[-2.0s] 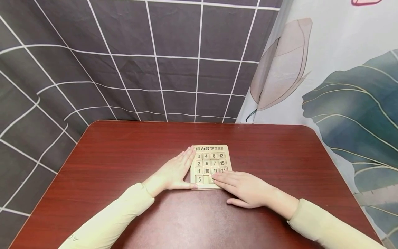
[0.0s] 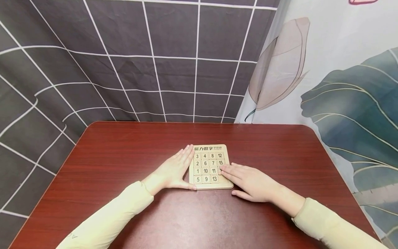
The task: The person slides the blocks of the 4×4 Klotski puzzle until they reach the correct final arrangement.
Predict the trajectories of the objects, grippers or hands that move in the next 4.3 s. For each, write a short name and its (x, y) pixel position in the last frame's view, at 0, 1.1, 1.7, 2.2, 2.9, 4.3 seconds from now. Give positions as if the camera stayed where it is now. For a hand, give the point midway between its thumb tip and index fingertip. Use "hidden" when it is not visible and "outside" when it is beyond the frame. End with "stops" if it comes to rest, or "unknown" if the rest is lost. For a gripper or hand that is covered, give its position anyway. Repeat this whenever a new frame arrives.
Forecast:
wooden number tile 14: (222, 171) (223, 179) stops
wooden number tile 15: (221, 163) (221, 163) (222, 170) stops
right hand: (229, 184) (228, 176) (230, 184) (229, 171) (228, 169) (219, 166)

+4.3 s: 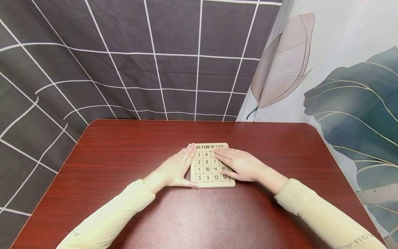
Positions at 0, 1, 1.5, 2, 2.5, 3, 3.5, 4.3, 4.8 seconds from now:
right hand: (221, 164) (213, 164) (220, 164) (213, 164) (206, 164) (213, 164) (207, 171) (206, 167) (207, 180)

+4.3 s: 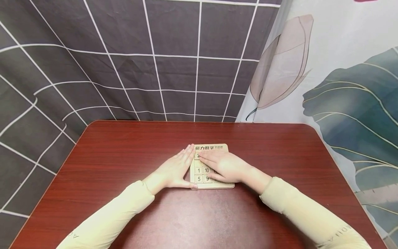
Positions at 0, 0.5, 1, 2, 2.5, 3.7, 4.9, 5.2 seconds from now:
wooden number tile 9: (207, 178) (207, 178) (207, 178) (207, 178) (206, 178) (199, 179) stops
right hand: (205, 168) (206, 181) (205, 173) (207, 180) (215, 189) (215, 190) (227, 187) (231, 184)

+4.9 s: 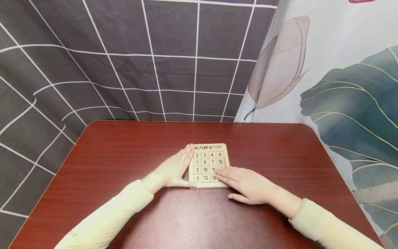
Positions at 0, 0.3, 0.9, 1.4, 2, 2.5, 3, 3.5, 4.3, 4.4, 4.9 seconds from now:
wooden number tile 15: (221, 169) (221, 170) (222, 178) stops
right hand: (225, 186) (229, 183) (229, 180) (230, 179) (226, 165) (227, 173) (217, 165) (222, 164) (218, 164) (217, 163) (204, 164)

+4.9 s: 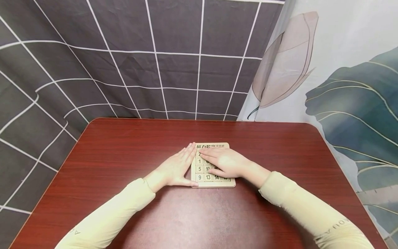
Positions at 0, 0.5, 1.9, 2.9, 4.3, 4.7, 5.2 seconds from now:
wooden number tile 2: (200, 154) (208, 154) stops
wooden number tile 13: (208, 177) (208, 177) (208, 177) hidden (201, 178) stops
right hand: (206, 163) (214, 164) (208, 180) (208, 190) (209, 189) (221, 189) (219, 190)

